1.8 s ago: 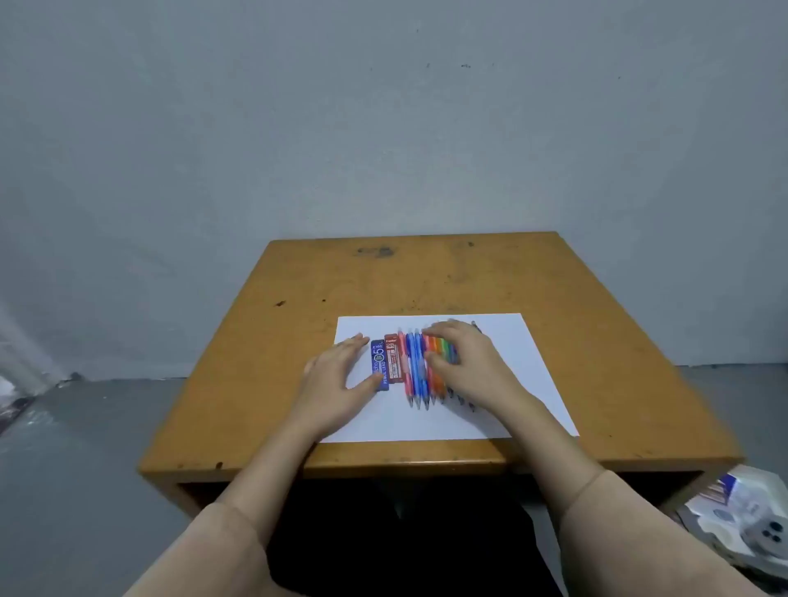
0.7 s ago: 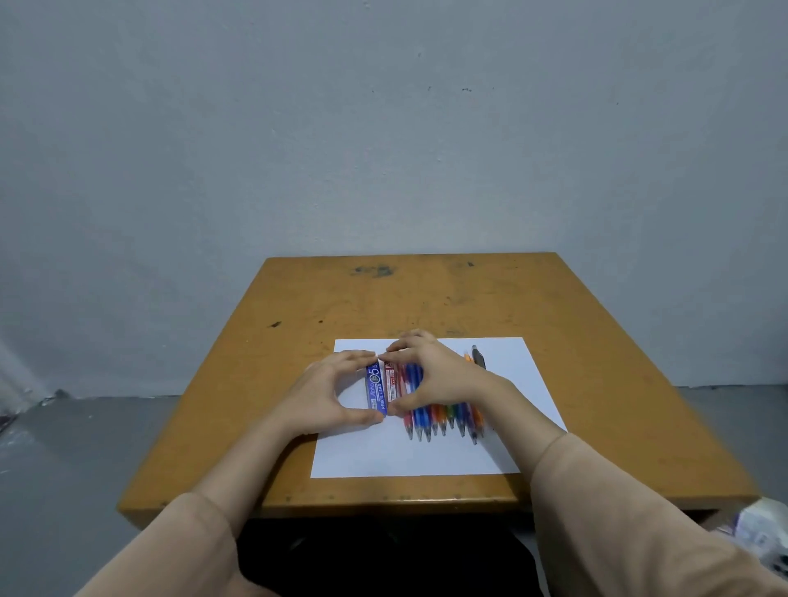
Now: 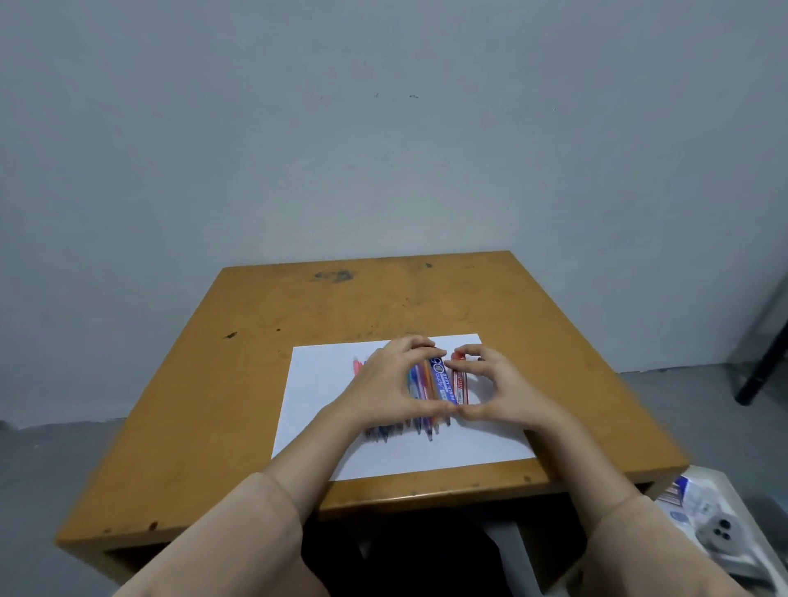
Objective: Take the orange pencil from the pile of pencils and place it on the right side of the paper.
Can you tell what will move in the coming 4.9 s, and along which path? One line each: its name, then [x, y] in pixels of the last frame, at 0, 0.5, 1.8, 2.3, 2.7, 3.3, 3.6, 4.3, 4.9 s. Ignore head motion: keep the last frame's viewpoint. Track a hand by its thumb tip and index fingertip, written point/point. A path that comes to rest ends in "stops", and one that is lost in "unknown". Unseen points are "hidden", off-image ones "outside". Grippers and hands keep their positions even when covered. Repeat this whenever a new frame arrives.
blue pencil lead case: [442, 380] [449, 388] [384, 400] [383, 400] [381, 398] [375, 398] stops
red pencil lead case: [461, 380] [469, 386] [401, 399] [400, 399] [399, 396] [392, 397] stops
orange mechanical pencil: [430, 384] [430, 384] [362, 407] [361, 406] [360, 404] [356, 401] stops
row of colorful mechanical pencils: [411, 391] [411, 391] [330, 409] [327, 412] [325, 413] [315, 415] [288, 404] stops
left hand: [458, 404]/[446, 349] [462, 405]/[452, 356] [390, 418]/[387, 363] [388, 416]/[387, 363] [388, 416]/[386, 364] [384, 417]/[380, 365] [370, 390]/[369, 355] [278, 384]/[260, 360] [279, 384]/[260, 363]
right hand: [449, 410]/[441, 360] [460, 410]/[453, 363] [394, 423]/[391, 363] [391, 419]/[391, 364] [391, 420]/[389, 366] [385, 417]/[383, 368] [385, 415]/[385, 364] [359, 370]/[357, 346] [345, 375]/[354, 349]

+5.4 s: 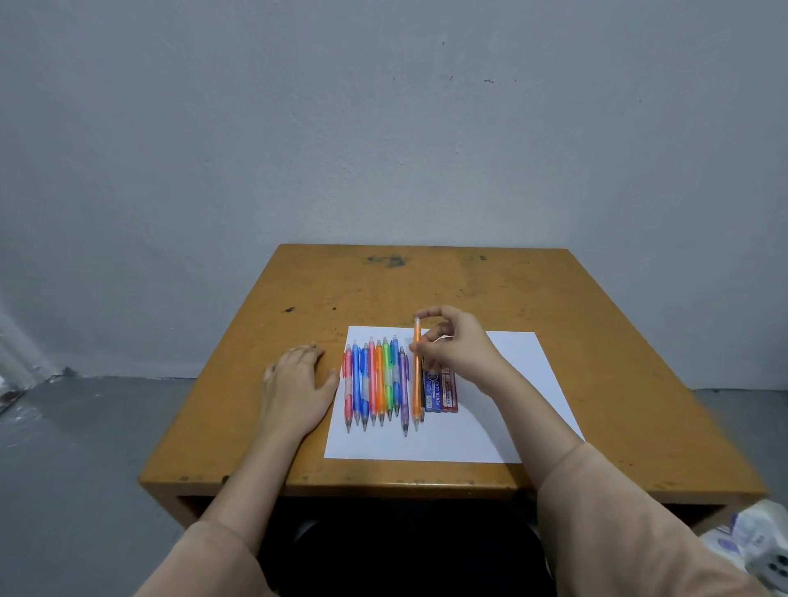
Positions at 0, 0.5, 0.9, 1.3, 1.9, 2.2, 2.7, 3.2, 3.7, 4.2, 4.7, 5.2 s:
orange mechanical pencil: [416, 370] [444, 360] [440, 373] [438, 368] [435, 370] [434, 370] [418, 360] stops
small clear pencil cap: [417, 320] [477, 323] [487, 342] [482, 352] [477, 355] [483, 356] [470, 334] hidden hidden hidden hidden hidden
left hand: [338, 361]/[320, 338] [362, 363]/[357, 343] [422, 402]/[417, 374] [412, 387]/[403, 361] [397, 385]/[397, 364] [397, 386]/[395, 366] [394, 384]/[387, 362] stops
right hand: [411, 344]/[414, 320] [459, 343]/[472, 319] [466, 355]/[477, 336] [481, 352]/[476, 346] [479, 356]/[473, 350] [486, 351]/[479, 351] [474, 324]/[471, 327] [460, 337]/[456, 338] [461, 341]/[455, 342] [453, 342]/[454, 344] [459, 335]/[452, 331] [456, 341]/[452, 339]

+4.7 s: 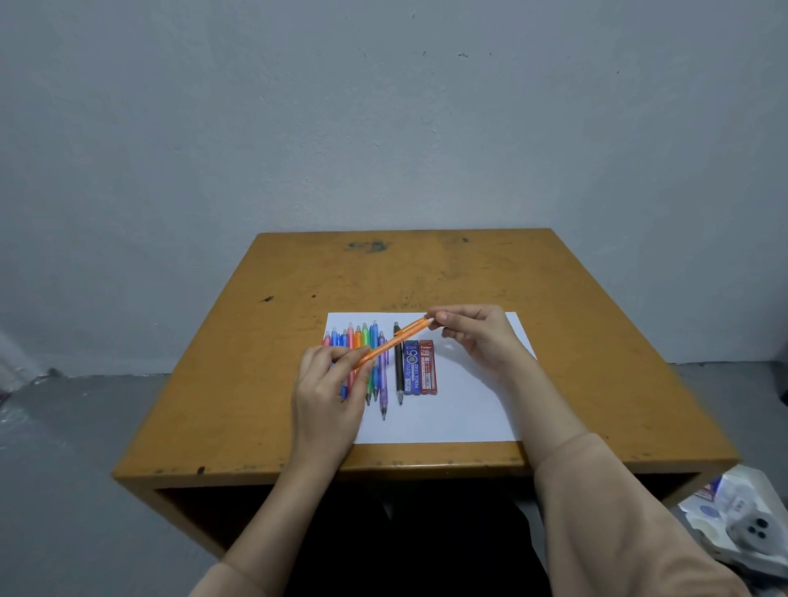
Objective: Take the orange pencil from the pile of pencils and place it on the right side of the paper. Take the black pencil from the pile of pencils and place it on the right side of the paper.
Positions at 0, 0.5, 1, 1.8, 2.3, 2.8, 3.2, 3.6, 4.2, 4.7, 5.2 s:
orange mechanical pencil: [392, 342] [392, 343] [391, 343] [378, 338] [379, 337] [385, 338] [381, 327] [403, 327] [458, 350] [456, 354] [457, 356]
tiny white pencil eraser: [432, 318] [433, 321] [432, 321] [454, 302] [441, 330] stops
left hand: [372, 368]/[361, 346] [371, 369]/[362, 347] [369, 369]/[359, 348] [361, 361]/[351, 349] [366, 365]/[353, 349] [371, 365]/[358, 347] [366, 354]/[356, 338] [396, 359]/[384, 334] [316, 347]/[300, 331] [314, 354]/[302, 337] [317, 357]/[303, 338]
right hand: [435, 317]/[428, 313] [433, 323]/[428, 321] [431, 322]/[428, 321] [457, 303]/[453, 303] [446, 325]/[443, 329] [452, 313]/[442, 310] [409, 308]/[412, 287] [418, 301]/[431, 276] [458, 326]/[451, 310] [448, 328]/[451, 314] [453, 325]/[447, 315]

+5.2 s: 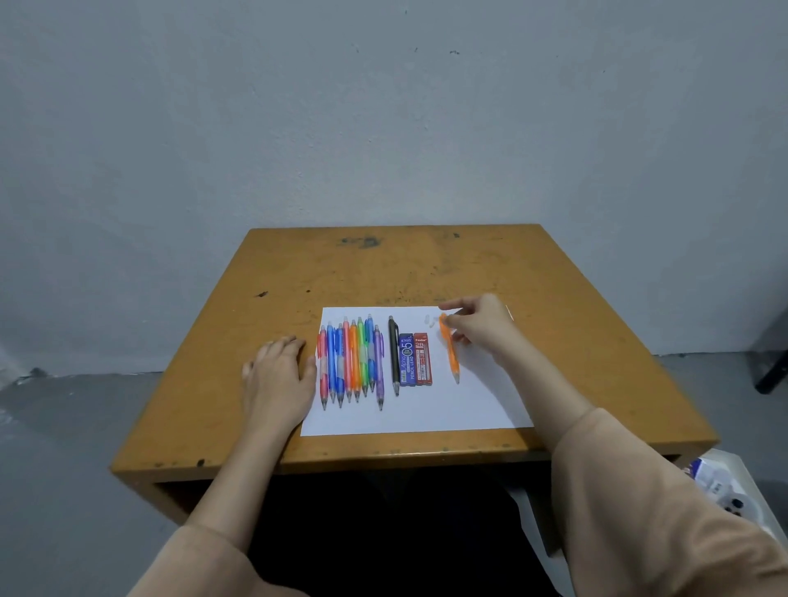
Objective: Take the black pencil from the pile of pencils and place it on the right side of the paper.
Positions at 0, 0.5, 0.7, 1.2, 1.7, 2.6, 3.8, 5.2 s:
blue pencil lead case: [408, 359] [405, 360] [404, 360] [410, 343] [394, 347] [395, 341] [429, 318] [432, 327]
left hand: [314, 351]/[299, 332] [313, 349]/[298, 332] [314, 350]/[298, 331] [311, 345]/[301, 331] [398, 363]/[384, 343] [392, 355]/[384, 329] [366, 315]/[392, 318] [375, 320]/[411, 329]
right hand: [446, 318]/[441, 308] [397, 370]/[397, 330] [397, 369]/[398, 326] [409, 335]/[411, 303] [408, 338]/[408, 308] [427, 317]/[416, 303] [438, 325]/[417, 269] [456, 325]/[418, 294]

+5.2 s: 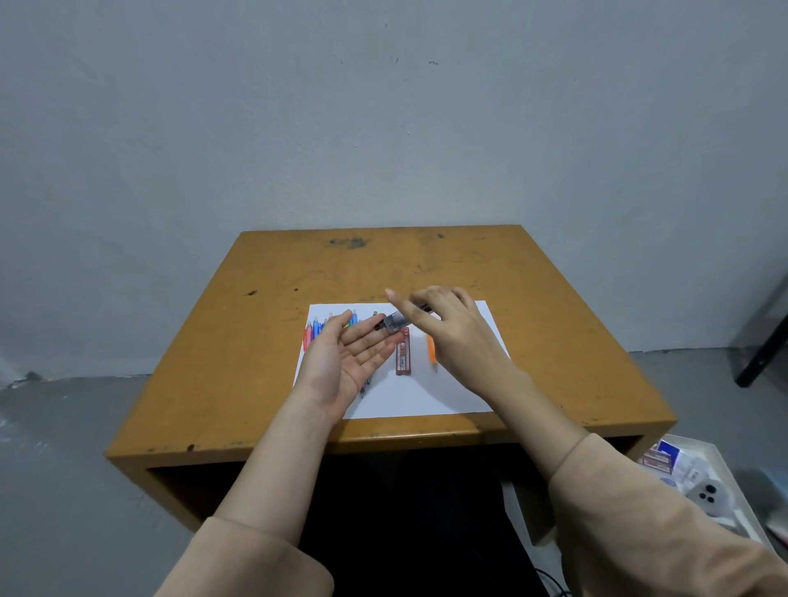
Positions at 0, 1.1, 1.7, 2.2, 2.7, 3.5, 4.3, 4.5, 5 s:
blue pencil lead case: [406, 316] [405, 308] [404, 308] [411, 308] [410, 308] [414, 308] [424, 305] [430, 304] [442, 319]
thin pencil lead: hidden hidden hidden hidden hidden [395, 326] [400, 323] [393, 322] [343, 350]
left hand: [354, 311]/[388, 320] [354, 313]/[383, 319] [354, 314]/[386, 321] [360, 316]/[392, 322] [362, 315]/[393, 322] [397, 330]/[388, 324] [388, 327]/[387, 318] [378, 330]/[379, 322] [334, 356]/[331, 347]
right hand: [433, 316]/[394, 287] [439, 308]/[400, 273] [423, 304]/[387, 282] [431, 313]/[392, 296] [437, 309]/[393, 283] [439, 316]/[401, 294] [442, 309]/[408, 292] [451, 309]/[416, 289] [438, 322]/[429, 280]

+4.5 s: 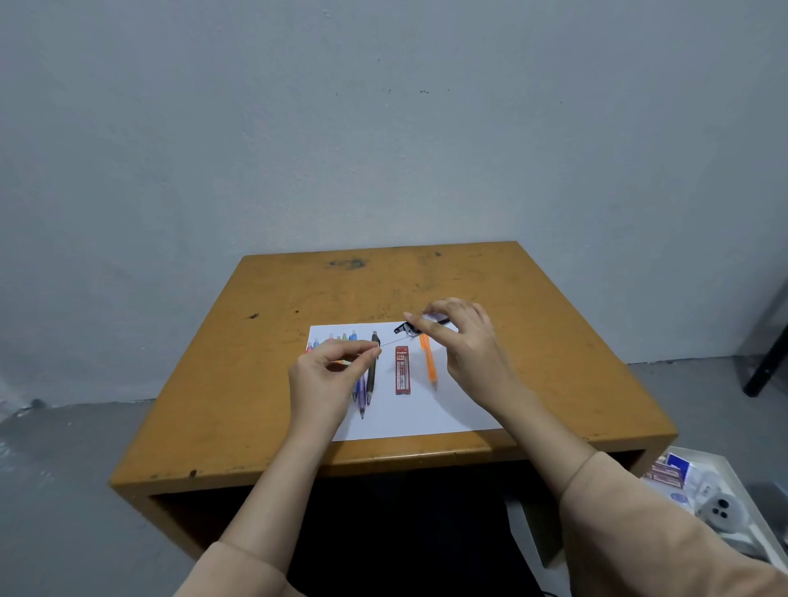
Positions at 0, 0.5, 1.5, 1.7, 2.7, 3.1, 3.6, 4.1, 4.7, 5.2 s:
blue pencil lead case: [426, 324] [438, 337] [414, 337] [405, 340] [382, 365] [383, 371] stops
orange mechanical pencil: [428, 357] [428, 357] [428, 357] [428, 357] [428, 357] [428, 357] [428, 357] [424, 346] [423, 335] [409, 356]
thin pencil lead: [390, 342] [342, 371] [337, 378] [336, 377] [334, 376] [334, 376] [335, 378] [336, 379] stops
left hand: [376, 351]/[376, 343] [334, 378]/[330, 369] [329, 384]/[325, 377] [328, 383]/[324, 377] [326, 383]/[322, 375] [326, 383]/[321, 375] [327, 384]/[322, 376] [329, 385]/[325, 376] stops
right hand: [447, 328]/[413, 309] [435, 341]/[425, 300] [416, 334]/[414, 309] [411, 336]/[408, 308] [389, 349]/[382, 328] [385, 358]/[382, 336] [405, 340]/[401, 324] [431, 349]/[428, 327] [431, 336]/[421, 312] [398, 362]/[377, 348]

